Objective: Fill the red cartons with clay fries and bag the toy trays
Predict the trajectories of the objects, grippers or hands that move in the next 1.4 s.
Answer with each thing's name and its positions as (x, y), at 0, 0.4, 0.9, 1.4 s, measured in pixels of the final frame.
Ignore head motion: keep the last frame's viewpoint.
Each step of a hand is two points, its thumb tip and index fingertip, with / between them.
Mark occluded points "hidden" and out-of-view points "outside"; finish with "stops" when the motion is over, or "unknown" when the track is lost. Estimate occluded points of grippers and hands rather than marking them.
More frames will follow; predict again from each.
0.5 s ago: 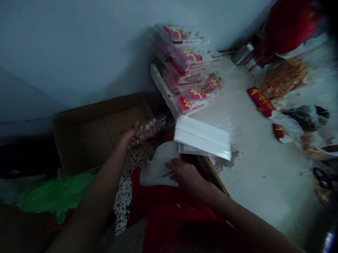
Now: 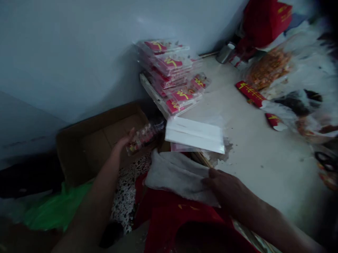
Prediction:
left hand: (135, 129)/(136, 135) (130, 133)/(128, 137) (177, 130)/(174, 129) (193, 140)/(185, 135)

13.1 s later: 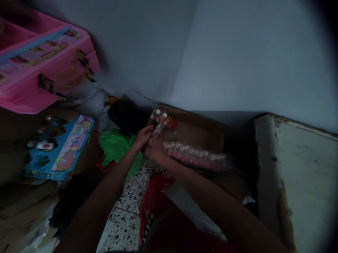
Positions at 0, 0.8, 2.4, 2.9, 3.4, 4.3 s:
row of packed toy trays: (195, 156) (195, 156) (195, 156) (179, 148) (182, 152) (179, 152)
bagged toy tray with red carton: (165, 121) (176, 123) (176, 123) (172, 120) (168, 123) (152, 140)
left hand: (153, 132)/(156, 126) (166, 129)/(166, 128) (148, 152)/(144, 149) (162, 143)/(155, 134) (167, 151)/(159, 138) (172, 149)/(163, 140)
right hand: (148, 145)/(152, 137) (152, 144)/(153, 137) (149, 144)/(144, 142) (175, 124)/(172, 119) (177, 129)/(175, 123) (151, 137)/(149, 137)

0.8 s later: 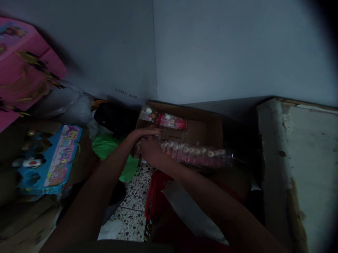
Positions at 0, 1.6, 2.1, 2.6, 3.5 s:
row of packed toy trays: (194, 155) (194, 155) (172, 149) (177, 152) (174, 152)
bagged toy tray with red carton: (168, 121) (168, 121) (164, 118) (160, 120) (140, 145)
left hand: (157, 129)/(157, 127) (136, 159)/(132, 156) (152, 147)/(143, 137) (160, 153)/(150, 140) (165, 151)/(154, 142)
right hand: (141, 150)/(142, 141) (137, 150)/(132, 147) (166, 122)/(163, 117) (171, 126)/(168, 119) (137, 143)/(135, 144)

